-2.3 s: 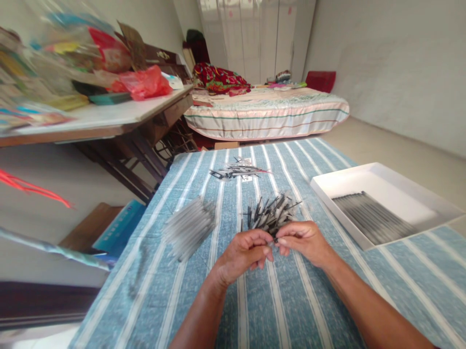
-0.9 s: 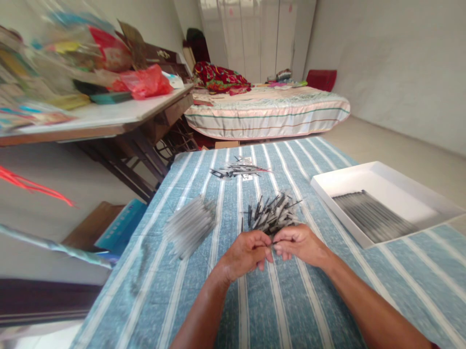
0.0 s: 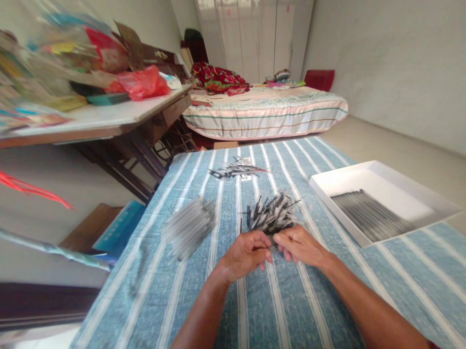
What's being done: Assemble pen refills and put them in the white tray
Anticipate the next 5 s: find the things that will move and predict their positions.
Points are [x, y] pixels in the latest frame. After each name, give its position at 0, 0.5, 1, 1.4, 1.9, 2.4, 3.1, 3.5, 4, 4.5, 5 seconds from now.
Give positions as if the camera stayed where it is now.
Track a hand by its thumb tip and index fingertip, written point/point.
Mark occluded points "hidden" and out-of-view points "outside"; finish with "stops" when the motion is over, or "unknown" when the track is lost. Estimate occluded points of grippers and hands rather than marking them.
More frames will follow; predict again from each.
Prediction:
translucent grey pen barrel: [268, 246] [268, 247] [267, 245] [270, 242] [264, 240] [243, 229] [240, 226] [246, 229] stops
left hand: [270, 255]/[272, 250] [270, 256]/[272, 250] [274, 255]/[271, 250] [269, 249]/[272, 255] [266, 244]/[263, 246] [251, 223]/[242, 228] [243, 218]/[239, 220] [247, 221]/[242, 223] [251, 221]/[248, 225] [253, 222]/[249, 226] [256, 221]/[253, 225]
right hand: [273, 238]/[282, 254] [272, 238]/[282, 255] [271, 242]/[283, 253] [276, 231]/[289, 245] [282, 221]/[288, 236] [279, 260]/[280, 253] [268, 256]/[273, 255] [268, 253]/[276, 253] [266, 252]/[274, 254] [267, 248]/[276, 254] [264, 243]/[271, 250]

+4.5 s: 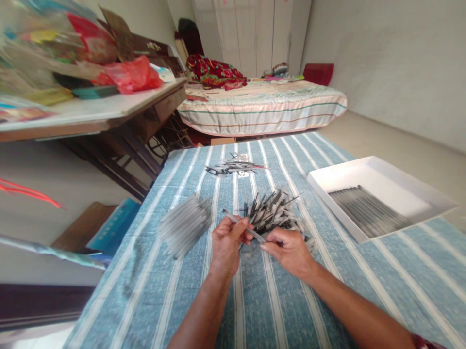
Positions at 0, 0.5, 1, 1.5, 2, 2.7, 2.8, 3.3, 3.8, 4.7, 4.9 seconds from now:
translucent grey pen barrel: [246, 228] [245, 227] [354, 187] [370, 197] hidden hidden hidden hidden hidden hidden hidden
translucent grey pen barrel: hidden hidden hidden hidden hidden hidden hidden hidden [216, 226] [253, 235] [255, 239]
left hand: [249, 221]/[244, 224] [252, 219]/[249, 223] [228, 208]/[226, 212] [215, 210]/[213, 213] unknown
right hand: [263, 245]/[273, 251] [260, 241]/[267, 248] [364, 198]/[363, 206] [380, 207]/[377, 214] [382, 218]/[383, 220] [288, 213]/[286, 220] [285, 213]/[284, 221] [277, 231]/[279, 239] [272, 222]/[272, 223] [273, 228]/[280, 239] [257, 244]/[264, 258]

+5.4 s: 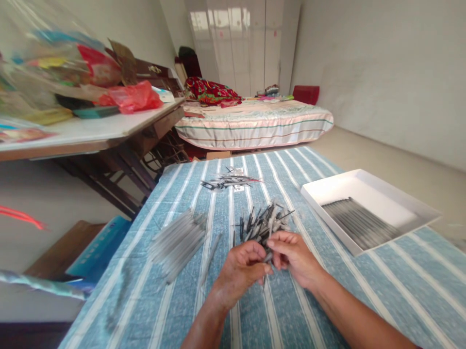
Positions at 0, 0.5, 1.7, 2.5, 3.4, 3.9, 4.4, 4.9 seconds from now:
translucent grey pen barrel: [267, 258] [263, 253] [262, 249] [267, 254] [267, 257] stops
left hand: [270, 267]/[265, 258] [269, 259]/[263, 256] [266, 257]/[266, 243] [271, 261]/[273, 252] [270, 265]/[275, 263] [269, 268]/[272, 266] stops
right hand: [267, 239]/[271, 248] [297, 217]/[298, 222] [274, 250]/[273, 257] [275, 249]/[272, 250] [272, 256]/[268, 257] [270, 256]/[275, 266] [270, 253]/[278, 261] [268, 252]/[278, 265]

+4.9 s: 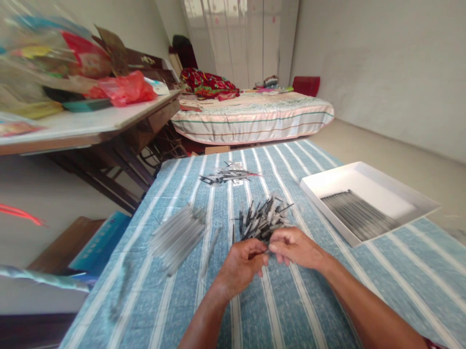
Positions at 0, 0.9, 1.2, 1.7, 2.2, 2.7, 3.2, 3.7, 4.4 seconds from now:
translucent grey pen barrel: [266, 252] [267, 253] [267, 251] [260, 252] [240, 238] [236, 234] [242, 237] [244, 238] [259, 222]
left hand: [269, 259]/[270, 257] [271, 259]/[273, 259] [269, 258]/[270, 260] [269, 259]/[263, 265] [248, 231]/[242, 239] [241, 228]/[236, 228] [244, 228]/[241, 231] [246, 231]/[243, 234] [249, 228]/[249, 227]
right hand: [266, 245]/[276, 257] [267, 247]/[278, 256] [267, 241]/[280, 253] [280, 224]/[285, 239] [292, 224]/[297, 227] [288, 238]/[289, 239] [270, 257]/[273, 261] [265, 253]/[268, 262] [280, 231]/[279, 235]

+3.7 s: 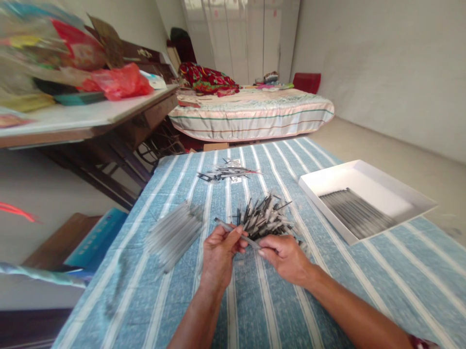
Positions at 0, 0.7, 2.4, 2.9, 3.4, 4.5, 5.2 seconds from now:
translucent grey pen barrel: [241, 236] [256, 220] hidden hidden hidden hidden hidden
translucent grey pen barrel: hidden hidden hidden hidden [215, 234] [234, 242] [240, 247]
left hand: [243, 229]/[240, 231] [246, 226]/[246, 224] [196, 237]/[197, 237] [212, 241]/[211, 242] [218, 237]/[219, 238] [238, 245]/[238, 248] [245, 251]/[242, 251]
right hand: [262, 251]/[266, 259] [278, 229]/[277, 233] unknown

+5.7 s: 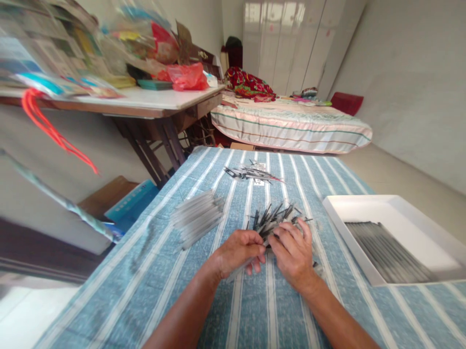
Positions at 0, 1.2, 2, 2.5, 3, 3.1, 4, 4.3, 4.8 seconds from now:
translucent grey pen barrel: [264, 243] [253, 235] [265, 237] [265, 238] [271, 241] [273, 242] [276, 244] stops
left hand: [266, 251]/[264, 250] [258, 234]/[254, 227] [267, 238]/[265, 236] [268, 242]/[265, 238] [275, 250]/[270, 245] [276, 251]/[272, 247] [281, 253]/[277, 249] [280, 253]/[276, 248] [278, 253]/[275, 252]
right hand: [274, 242]/[269, 242] [302, 233]/[298, 235] [300, 243]/[291, 243] [297, 243]/[294, 245] [295, 237]/[295, 236] [292, 239]/[293, 237] [285, 241]/[285, 237] [282, 242]/[281, 239] [282, 245]/[279, 242]

